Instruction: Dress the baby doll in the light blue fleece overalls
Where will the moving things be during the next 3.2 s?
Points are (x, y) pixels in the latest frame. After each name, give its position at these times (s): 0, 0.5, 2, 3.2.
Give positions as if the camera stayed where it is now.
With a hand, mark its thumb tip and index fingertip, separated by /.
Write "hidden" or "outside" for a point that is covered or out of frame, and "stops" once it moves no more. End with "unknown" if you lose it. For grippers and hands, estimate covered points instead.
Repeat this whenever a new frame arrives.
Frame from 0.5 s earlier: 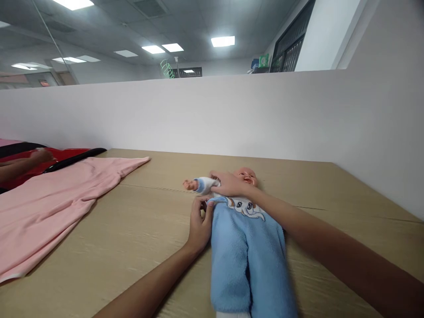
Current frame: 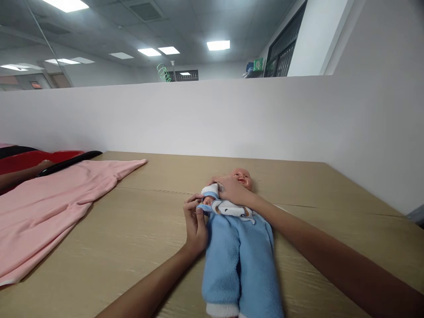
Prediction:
left hand: (198, 208)/(201, 206) (203, 194)/(204, 200) (223, 183)/(224, 187) (236, 197)/(239, 188)
right hand: (218, 193)/(208, 189) (218, 201)/(221, 200) (238, 192)/(242, 195) (301, 242)/(300, 225)

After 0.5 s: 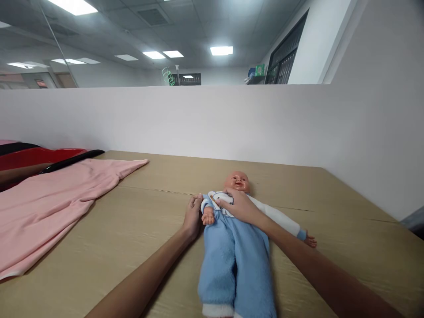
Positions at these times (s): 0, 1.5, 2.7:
left hand: (203, 195)/(204, 200) (223, 184)/(223, 188) (236, 198)/(238, 190)
right hand: (218, 201)/(221, 200) (237, 194)/(241, 197) (297, 244)/(297, 227)

